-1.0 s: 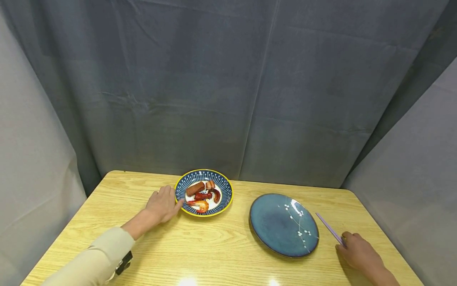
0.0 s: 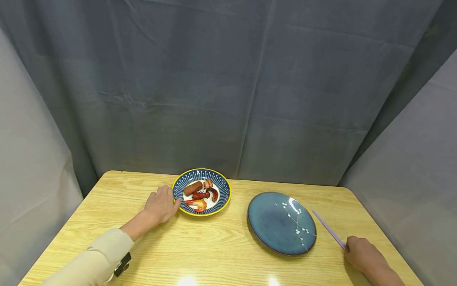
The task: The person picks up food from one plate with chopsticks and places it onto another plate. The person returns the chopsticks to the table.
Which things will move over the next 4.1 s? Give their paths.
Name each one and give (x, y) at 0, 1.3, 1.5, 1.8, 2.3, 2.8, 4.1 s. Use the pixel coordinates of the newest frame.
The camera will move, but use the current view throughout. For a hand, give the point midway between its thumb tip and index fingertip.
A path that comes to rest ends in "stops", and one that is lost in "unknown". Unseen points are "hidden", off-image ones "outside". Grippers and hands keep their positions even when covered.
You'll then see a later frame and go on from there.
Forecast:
pair of purple chopsticks: (340, 241) (342, 243) (341, 239) (337, 229) (324, 225) (302, 221) (267, 224)
right hand: (350, 249) (351, 247) (349, 243) (346, 234) (327, 223) (308, 221) (276, 221)

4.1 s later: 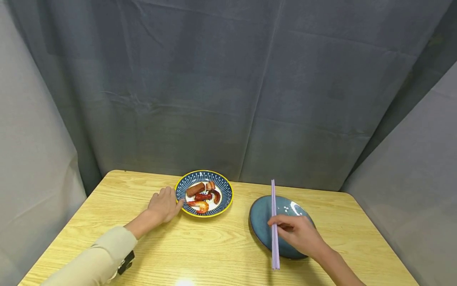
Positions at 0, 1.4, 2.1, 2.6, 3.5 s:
pair of purple chopsticks: (274, 223) (258, 198) (252, 192) (246, 192) hidden
right hand: (278, 223) (263, 191) (256, 186) (252, 185) unknown

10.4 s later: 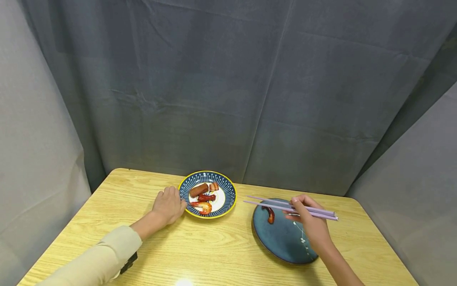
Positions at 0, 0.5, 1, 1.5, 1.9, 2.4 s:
pair of purple chopsticks: (291, 208) (271, 198) (257, 195) (249, 192) (246, 192) hidden
right hand: (296, 199) (277, 191) (264, 188) (256, 185) (253, 185) unknown

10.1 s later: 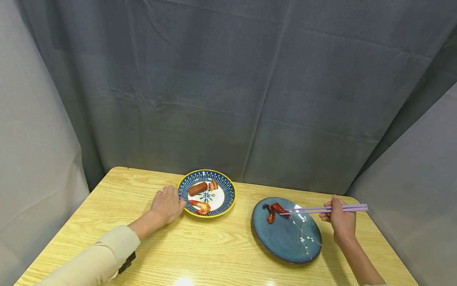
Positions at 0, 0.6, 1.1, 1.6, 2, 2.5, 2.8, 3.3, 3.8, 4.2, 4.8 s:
pair of purple chopsticks: (323, 210) (323, 210) (324, 210) (325, 209) (319, 203) (308, 200) (300, 199) (290, 198) (277, 198) (268, 198) (259, 199)
right hand: (333, 199) (332, 199) (332, 198) (333, 197) (326, 193) (312, 191) (306, 190) (296, 188) (285, 187) (277, 188) (265, 189)

